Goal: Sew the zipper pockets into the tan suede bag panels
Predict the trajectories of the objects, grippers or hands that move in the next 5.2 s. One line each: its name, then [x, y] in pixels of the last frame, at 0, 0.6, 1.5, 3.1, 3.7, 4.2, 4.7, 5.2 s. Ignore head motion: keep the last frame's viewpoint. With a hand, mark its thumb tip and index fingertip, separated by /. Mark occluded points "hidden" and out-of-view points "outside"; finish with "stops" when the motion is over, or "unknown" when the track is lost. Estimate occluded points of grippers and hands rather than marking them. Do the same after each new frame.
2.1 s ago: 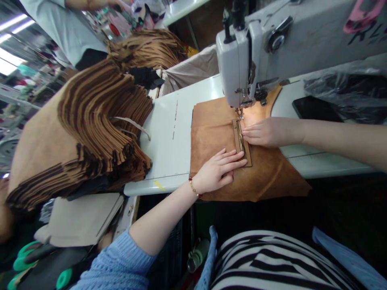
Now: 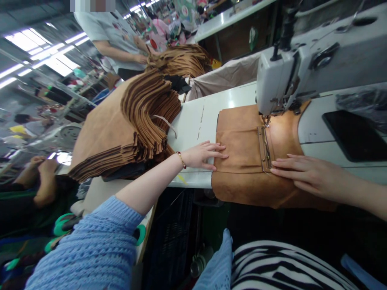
tan suede bag panel with zipper pocket: [263, 161] [263, 161] [265, 161] [259, 144] [264, 157] [265, 154] [261, 145] [259, 136]
left hand: [216, 170]/[227, 157] [267, 158]/[269, 136] [271, 159]/[270, 136] [265, 142]/[269, 140] [265, 148]/[271, 140] [257, 150]/[268, 146] [255, 140]/[266, 136] [252, 134]/[265, 132]
right hand: [293, 179]/[272, 171] [290, 179]/[270, 169] [296, 178]/[273, 170] [305, 141]/[289, 138] [285, 163]/[271, 152] [288, 162]/[270, 152] [283, 150]/[267, 141] [281, 135]/[265, 131]

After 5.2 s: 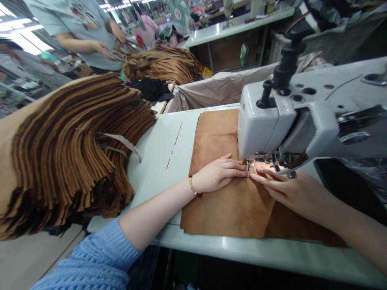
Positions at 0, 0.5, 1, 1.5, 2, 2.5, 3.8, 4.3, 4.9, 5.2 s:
tan suede bag panel with zipper pocket: [243, 180] [243, 169] [244, 167] [241, 186] [243, 199] [242, 201] [240, 192] [237, 187] stops
left hand: [234, 176]/[251, 176] [233, 167]/[249, 167] [233, 168]/[249, 166] [246, 189]/[251, 177] [249, 193]/[256, 181] [245, 192]/[256, 178] [244, 183]/[252, 173] [244, 181]/[252, 174] [247, 184]/[252, 182] [248, 186]/[254, 183]
right hand: [271, 184]/[251, 176] [273, 177]/[261, 168] [273, 178]/[260, 169] [276, 185]/[266, 178] [275, 190]/[262, 181] [269, 189]/[254, 174] [267, 180]/[256, 165] [267, 178]/[256, 164] [263, 169]/[257, 162] [272, 200]/[256, 184]

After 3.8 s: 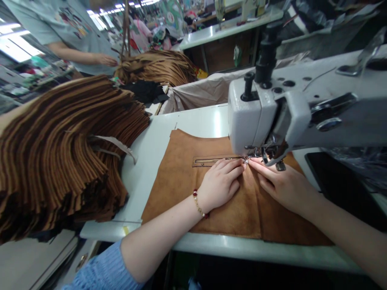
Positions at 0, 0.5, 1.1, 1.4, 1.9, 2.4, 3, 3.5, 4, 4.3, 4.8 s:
tan suede bag panel with zipper pocket: [235, 188] [232, 184] [228, 182] [230, 183] [233, 183] [232, 184] [234, 184] [235, 184] [236, 184] stops
left hand: [238, 179]/[246, 170] [238, 178]/[246, 170] [241, 181]/[247, 179] [242, 182]/[248, 179] [239, 185]/[248, 182] [240, 195]/[253, 188] [241, 186]/[248, 185] [236, 207]/[253, 195] [238, 210]/[253, 201] [238, 210]/[253, 201] [252, 219]/[254, 202]
right hand: [261, 175]/[249, 162] [260, 174]/[249, 161] [257, 166]/[251, 159] [266, 195]/[250, 180] [269, 201]/[251, 189] [278, 222]/[259, 218] [262, 209]/[248, 188] [279, 228]/[259, 212] [272, 245]/[258, 227] [282, 239]/[263, 222] [287, 263]/[266, 241]

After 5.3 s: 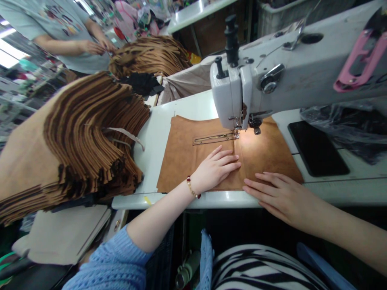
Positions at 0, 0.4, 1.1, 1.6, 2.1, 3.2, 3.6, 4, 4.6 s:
tan suede bag panel with zipper pocket: [230, 155] [230, 154] [219, 157] [218, 157] [220, 155] [227, 156] stops
small black label: hidden hidden hidden hidden [355, 127] [251, 176] [250, 172] [249, 171] [248, 170]
left hand: [234, 172]/[242, 166] [236, 165]/[239, 166] [243, 179]/[245, 159] [242, 178]/[244, 159] [244, 179]/[244, 160] [237, 171]/[241, 164] [240, 173]/[242, 166] [240, 174]/[242, 166] [242, 177]/[243, 167]
right hand: [262, 200]/[245, 189] [263, 200]/[245, 189] [369, 130]/[361, 128] [352, 120]/[355, 128] [366, 132]/[358, 131] [248, 173]/[254, 177] [246, 168]/[253, 171] [262, 185]/[248, 176] [262, 183]/[248, 174]

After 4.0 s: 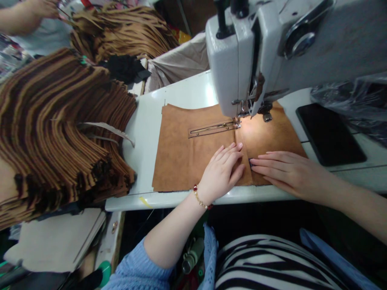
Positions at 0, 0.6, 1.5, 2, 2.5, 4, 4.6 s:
right hand: [268, 178]/[253, 170] [267, 176]/[253, 167] [268, 175]/[252, 166] [268, 176]/[252, 167] [267, 175]/[252, 166] [267, 174]/[250, 166] [261, 159]/[243, 148]

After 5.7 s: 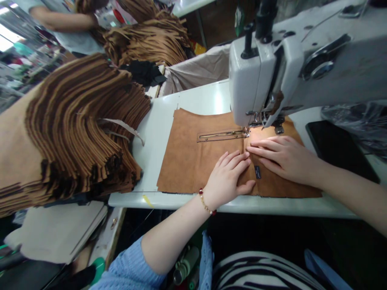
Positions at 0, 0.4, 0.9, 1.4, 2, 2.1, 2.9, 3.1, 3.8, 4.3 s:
tan suede bag panel with zipper pocket: [236, 155] [235, 155] [234, 152] [233, 143] [234, 138] stops
small black label: [258, 172] [258, 172] [258, 172] [258, 172] [258, 172] [253, 150] stops
left hand: [254, 184]/[254, 164] [253, 183]/[253, 164] [253, 179]/[251, 160] [251, 167]/[249, 150] [249, 160]/[248, 146] [248, 160]/[248, 148] [248, 161]/[251, 152] [248, 161]/[251, 155] stops
right hand: [261, 160]/[248, 151] [262, 162]/[254, 143] [261, 158]/[253, 140] [258, 147]/[253, 132] [262, 144]/[254, 138] [265, 153]/[252, 148] [269, 159]/[254, 153] [270, 159]/[256, 155] [268, 159]/[254, 154] [267, 160]/[251, 154]

